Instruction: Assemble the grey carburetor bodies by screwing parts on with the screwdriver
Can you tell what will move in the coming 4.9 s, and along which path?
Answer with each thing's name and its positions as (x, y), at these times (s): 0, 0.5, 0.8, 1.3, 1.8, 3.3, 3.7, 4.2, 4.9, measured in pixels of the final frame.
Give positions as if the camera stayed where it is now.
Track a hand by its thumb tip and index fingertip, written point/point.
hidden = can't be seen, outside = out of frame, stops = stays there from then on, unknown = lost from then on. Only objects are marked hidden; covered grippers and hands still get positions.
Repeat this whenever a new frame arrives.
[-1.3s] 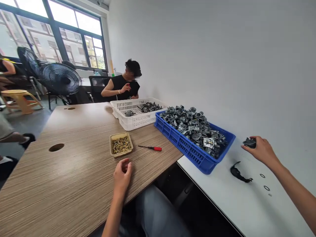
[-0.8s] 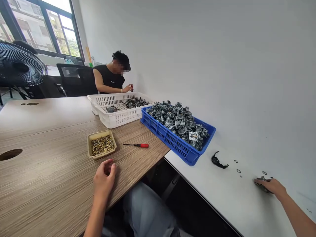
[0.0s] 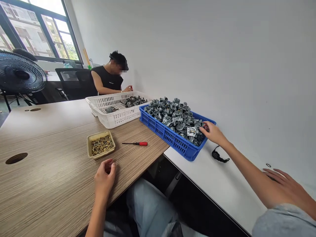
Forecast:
grey carburetor body: (192, 132) (192, 131) (193, 130) (175, 133) (122, 162) (122, 159) stops
left hand: (115, 163)/(113, 161) (116, 163)/(114, 161) (117, 163)/(115, 161) (116, 163)/(115, 162) (107, 163)/(111, 163) (104, 156)/(105, 155) (102, 151)/(101, 151) (101, 150)/(100, 152) (107, 142)/(106, 144)
right hand: (200, 128)/(202, 123) (189, 130)/(192, 130) (190, 128)/(193, 128) (170, 126)/(173, 131) (119, 162)/(121, 159) (146, 144)/(145, 140) stops

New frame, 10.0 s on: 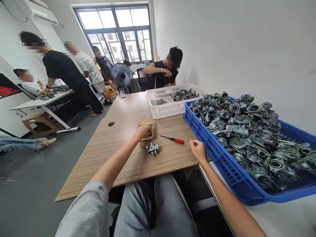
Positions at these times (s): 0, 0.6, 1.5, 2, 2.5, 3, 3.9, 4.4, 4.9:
red-handled screwdriver: (174, 140) (174, 140) (174, 140) (174, 140) (175, 137) (168, 144) (164, 147) (163, 147) (157, 148)
left hand: (149, 133)/(150, 134) (151, 146)/(151, 148) (151, 146)/(153, 149) (154, 150)/(153, 149) (154, 150)/(153, 148) (151, 150)/(153, 148) (152, 150)/(152, 148) (151, 150)/(152, 147) (151, 150)/(147, 141)
right hand: (191, 140)/(195, 148) (191, 141)/(195, 148) (189, 141)/(193, 149) (180, 141)/(182, 137) (177, 140)/(177, 139) (172, 147)/(167, 144) (167, 149)/(166, 147) (166, 148)/(168, 148) (160, 151)/(159, 148)

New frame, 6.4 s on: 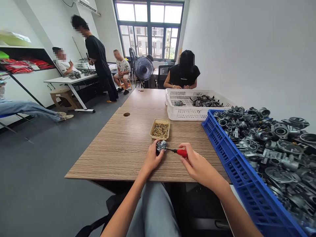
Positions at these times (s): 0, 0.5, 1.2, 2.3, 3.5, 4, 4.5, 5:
left hand: (163, 150)/(161, 140) (162, 150)/(161, 140) (163, 149)/(161, 140) (163, 149)/(161, 140) (160, 150)/(160, 140) stops
right hand: (182, 155)/(180, 150) (182, 155)/(180, 151) (180, 151)/(185, 153) (181, 153)/(184, 153) (180, 154)/(183, 153) (178, 160)/(177, 157) (177, 157)/(181, 157) (178, 161)/(177, 157)

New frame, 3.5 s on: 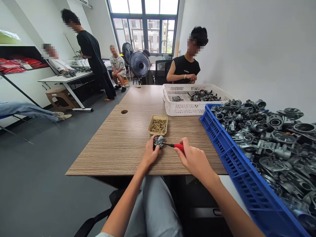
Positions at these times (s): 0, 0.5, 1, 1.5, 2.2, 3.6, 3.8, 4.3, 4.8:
red-handled screwdriver: (174, 145) (170, 149) (170, 148) (169, 150) (170, 149) stops
right hand: (176, 148)/(180, 147) (174, 154)/(174, 152) (174, 151)/(178, 151) (175, 155)/(173, 151) (175, 154)/(174, 151) (173, 149)/(179, 148) (174, 151)/(175, 147) (173, 149)/(177, 148) (174, 148)/(179, 148)

